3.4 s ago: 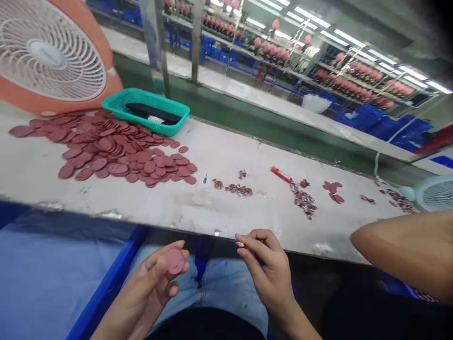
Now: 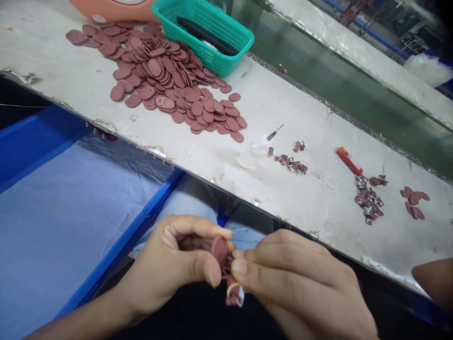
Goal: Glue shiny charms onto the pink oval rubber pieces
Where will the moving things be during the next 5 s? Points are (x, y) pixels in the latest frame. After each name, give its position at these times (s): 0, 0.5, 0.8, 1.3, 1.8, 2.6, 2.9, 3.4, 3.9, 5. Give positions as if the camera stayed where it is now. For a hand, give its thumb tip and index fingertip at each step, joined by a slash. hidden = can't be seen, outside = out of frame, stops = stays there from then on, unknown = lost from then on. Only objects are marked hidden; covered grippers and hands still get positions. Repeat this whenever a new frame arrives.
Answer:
pink oval rubber piece: (219, 251) (217, 264) (215, 262) (218, 232) (215, 226) (211, 223) (211, 198) (131, 188) hidden hidden
small shiny charm: (234, 291) (230, 274) (228, 265) (224, 251) (220, 223) (217, 223) (204, 210) (125, 187) hidden hidden
left hand: (230, 273)/(230, 238) (234, 293)/(229, 250) (229, 298)/(226, 248) (221, 233)/(229, 227) (216, 215)/(216, 229) (207, 205)/(221, 223) (188, 213)/(190, 214) (134, 180)/(134, 190) (113, 144)/(107, 142) (183, 147)/(177, 118)

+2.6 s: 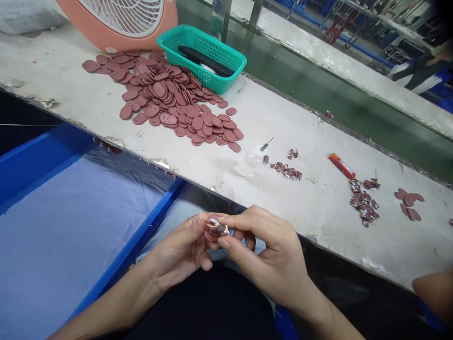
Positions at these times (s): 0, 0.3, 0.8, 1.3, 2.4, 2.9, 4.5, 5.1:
translucent glue bottle with needle tip: (250, 161) (250, 161) (250, 161) (250, 161) (250, 161) (250, 168) (266, 205) (321, 228)
pink oval rubber piece: (213, 228) (212, 204) (138, 197) hidden hidden hidden hidden hidden
small shiny charm: (218, 228) (206, 216) (132, 196) hidden hidden hidden hidden hidden
pink oval rubber piece: hidden hidden hidden hidden hidden hidden (231, 213) (207, 219)
left hand: (209, 211)/(222, 228) (192, 219)/(193, 220) (141, 190)/(140, 200) (119, 156)/(113, 155) (186, 158)/(180, 132) (227, 135)/(218, 109) (237, 219)/(236, 206) (204, 223)/(211, 206)
right hand: (224, 236)/(216, 223) (214, 222)/(208, 212) (164, 233)/(158, 223) (197, 227)/(188, 222) (237, 180)/(261, 159) (243, 175)/(251, 166) (236, 213)/(242, 207) (332, 240)/(301, 208)

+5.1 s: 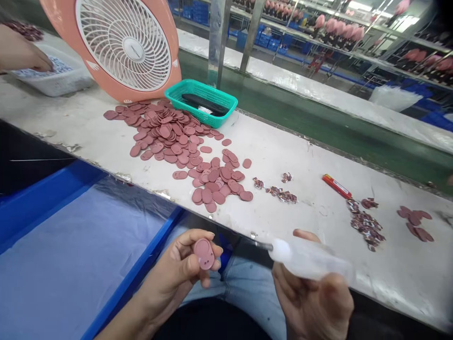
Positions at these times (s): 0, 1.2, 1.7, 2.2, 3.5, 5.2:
translucent glue bottle with needle tip: (311, 260) hidden hidden (292, 297) (250, 211) (254, 212)
left hand: (200, 258)/(208, 239) (200, 269)/(205, 243) stops

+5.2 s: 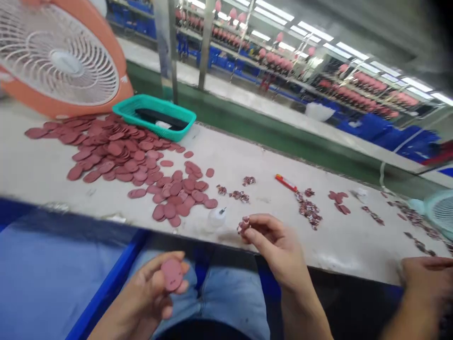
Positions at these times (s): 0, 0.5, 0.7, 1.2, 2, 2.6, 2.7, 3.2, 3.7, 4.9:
pink oval rubber piece: (172, 274) (175, 294) (177, 293) (175, 293) (170, 299) (170, 296) (170, 297) (169, 297) (164, 260) hidden
small shiny charm: (243, 226) (190, 283) (187, 285) (182, 297) (176, 312) (177, 303) (176, 304) (173, 305) (161, 271) hidden
left hand: (170, 268)/(175, 259) (170, 291)/(186, 285) (174, 290)/(187, 284) (171, 288)/(185, 283) (170, 299)/(183, 294) (168, 289)/(181, 285) (168, 292)/(180, 286) (165, 297)/(180, 290) (143, 279)/(144, 274) (79, 221)/(71, 220)
right hand: (243, 225)/(238, 222) (190, 295)/(189, 284) (187, 296)/(186, 289) (186, 307)/(180, 300) (185, 314)/(175, 315) (185, 303)/(172, 296) (183, 306)/(171, 301) (179, 309)/(167, 305) (172, 277)/(166, 268) (160, 289)/(149, 288)

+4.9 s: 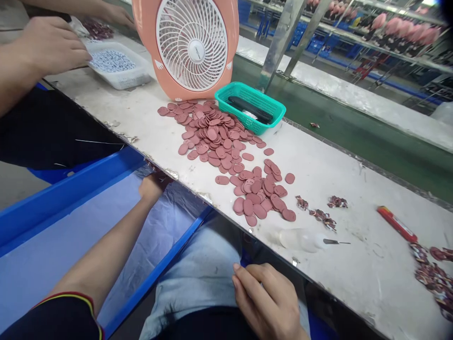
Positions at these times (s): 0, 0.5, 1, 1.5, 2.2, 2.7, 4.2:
translucent glue bottle with needle tip: (297, 240) (297, 240) (299, 238) (306, 294) (381, 319) hidden outside
pink oval rubber piece: (222, 180) (222, 180) (222, 193) (259, 310) (253, 276) (259, 289) (258, 289)
left hand: (169, 179)/(164, 176) (166, 170)/(163, 172) (222, 216)/(224, 201) (270, 304)/(264, 292) (261, 279)/(258, 260) (265, 296)/(263, 273) (267, 292)/(264, 271)
right hand: (240, 276)/(234, 271) (269, 280)/(262, 275) (287, 242)/(296, 231) (276, 328)/(287, 291) (386, 336)/(357, 282) unknown

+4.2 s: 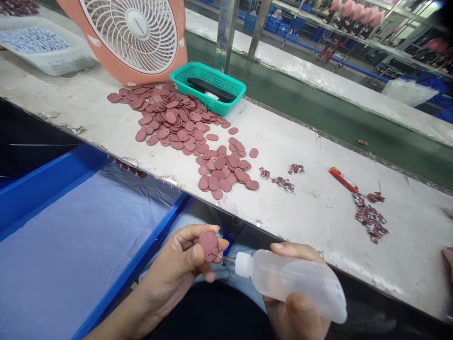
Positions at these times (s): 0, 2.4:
translucent glue bottle with needle tip: (294, 281) (266, 156)
right hand: (284, 299)/(277, 253) (288, 103)/(291, 100)

